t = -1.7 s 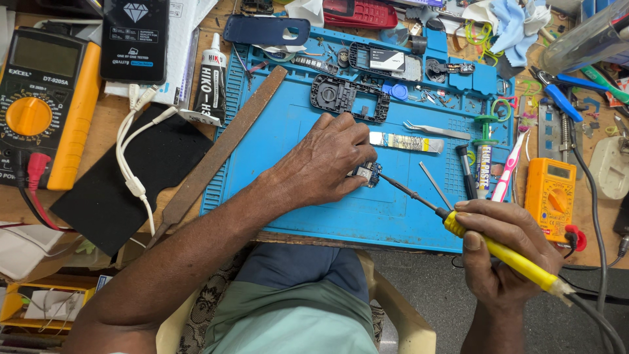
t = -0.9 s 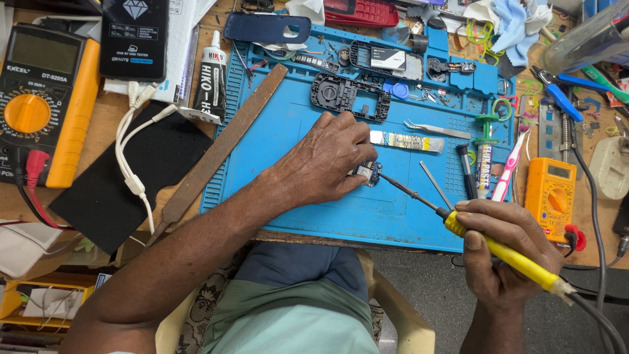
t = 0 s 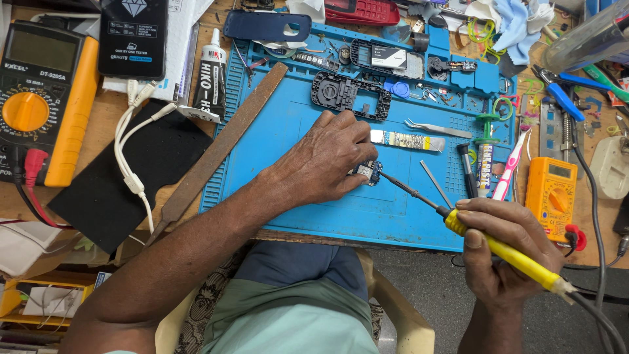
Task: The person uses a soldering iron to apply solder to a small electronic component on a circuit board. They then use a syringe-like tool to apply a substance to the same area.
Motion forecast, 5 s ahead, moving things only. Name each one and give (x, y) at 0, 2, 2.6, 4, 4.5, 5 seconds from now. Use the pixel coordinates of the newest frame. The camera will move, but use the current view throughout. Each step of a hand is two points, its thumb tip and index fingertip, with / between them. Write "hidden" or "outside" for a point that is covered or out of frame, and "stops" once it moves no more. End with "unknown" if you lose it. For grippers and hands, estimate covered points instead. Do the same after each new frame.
yellow-handled soldering iron: (467, 228) (471, 225) outside hidden hidden hidden
left hand: (365, 182)/(369, 161) (363, 182)/(368, 159) (356, 181)/(366, 159) (319, 77)/(313, 70) (317, 61)/(326, 45) (333, 45)/(339, 35)
right hand: (472, 223)/(469, 216) (479, 221)/(475, 213) outside (596, 183)/(604, 187) (455, 206)/(470, 188) (437, 197)/(448, 178)

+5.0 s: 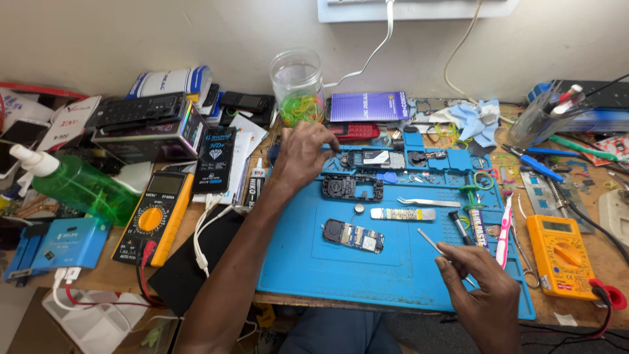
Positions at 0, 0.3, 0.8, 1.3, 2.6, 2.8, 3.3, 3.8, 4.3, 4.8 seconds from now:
small black component strip: hidden (374, 170) (372, 178) (366, 183) (334, 171) (328, 172) (319, 186) (319, 172) (315, 169) hidden
left hand: (334, 154)/(338, 148) (373, 182)/(371, 154) (371, 196)/(374, 166) (362, 195)/(367, 169) (335, 179)/(344, 155) (325, 181)/(337, 159) (319, 192)/(326, 179) (316, 181)/(319, 163) (318, 161)/(310, 168) (308, 161)/(311, 158)
right hand: (438, 259)/(442, 240) (394, 195)/(392, 175) (376, 184)/(379, 176) (368, 203)/(369, 194) (401, 229)/(391, 210) (393, 239)/(392, 224) (409, 256)/(407, 235) (412, 264)/(410, 236) (408, 264)/(411, 253) (423, 272)/(429, 268)

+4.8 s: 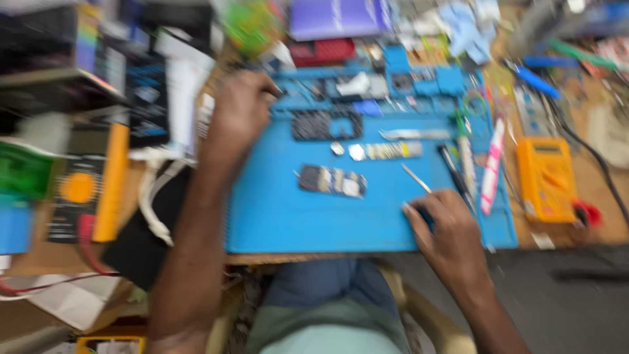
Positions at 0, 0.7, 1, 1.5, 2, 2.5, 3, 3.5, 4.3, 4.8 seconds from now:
flux syringe with green plunger: (465, 148) (465, 148) (465, 148) (465, 148) (465, 148) (465, 148) (538, 125) (478, 184) (458, 194) (457, 197)
left hand: (270, 93)/(273, 88) (357, 165)/(369, 157) (403, 216)/(412, 215) (393, 208)/(404, 204) (383, 197)/(385, 182) (359, 217)/(361, 196) (360, 220)/(361, 199) (370, 226)/(373, 202) (398, 251)/(395, 210) (399, 250)/(394, 210)
right hand: (408, 209)/(414, 204) (500, 229)/(508, 215) (489, 198)/(496, 180) (470, 190)/(472, 174) (475, 165)/(475, 146) (488, 142)/(498, 142) (527, 138)/(550, 123) (468, 190)/(555, 168) (442, 201)/(510, 188) (439, 203)/(508, 194)

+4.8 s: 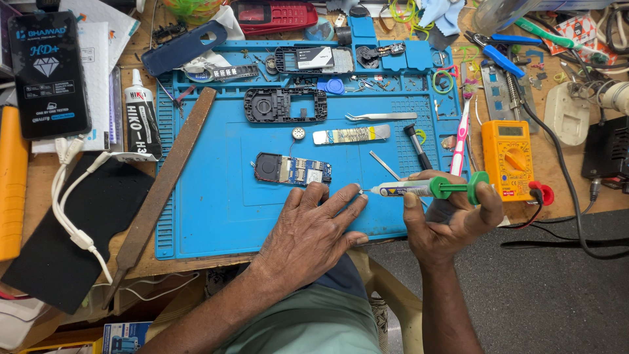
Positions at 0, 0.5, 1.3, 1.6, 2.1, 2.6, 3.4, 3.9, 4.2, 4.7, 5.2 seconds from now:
flux syringe with green plunger: (426, 189) (489, 165) (447, 132) (447, 132) (447, 132) (447, 132) (474, 120) (432, 169) (427, 173) (423, 178) (418, 185)
right hand: (405, 191)/(476, 184) (470, 163)/(566, 144) outside outside (562, 139)/(570, 137) (418, 155)/(425, 142) (451, 141)/(534, 82) (409, 173)/(493, 151) (405, 179)/(480, 158) (402, 186)/(480, 168) (396, 189)/(471, 174)

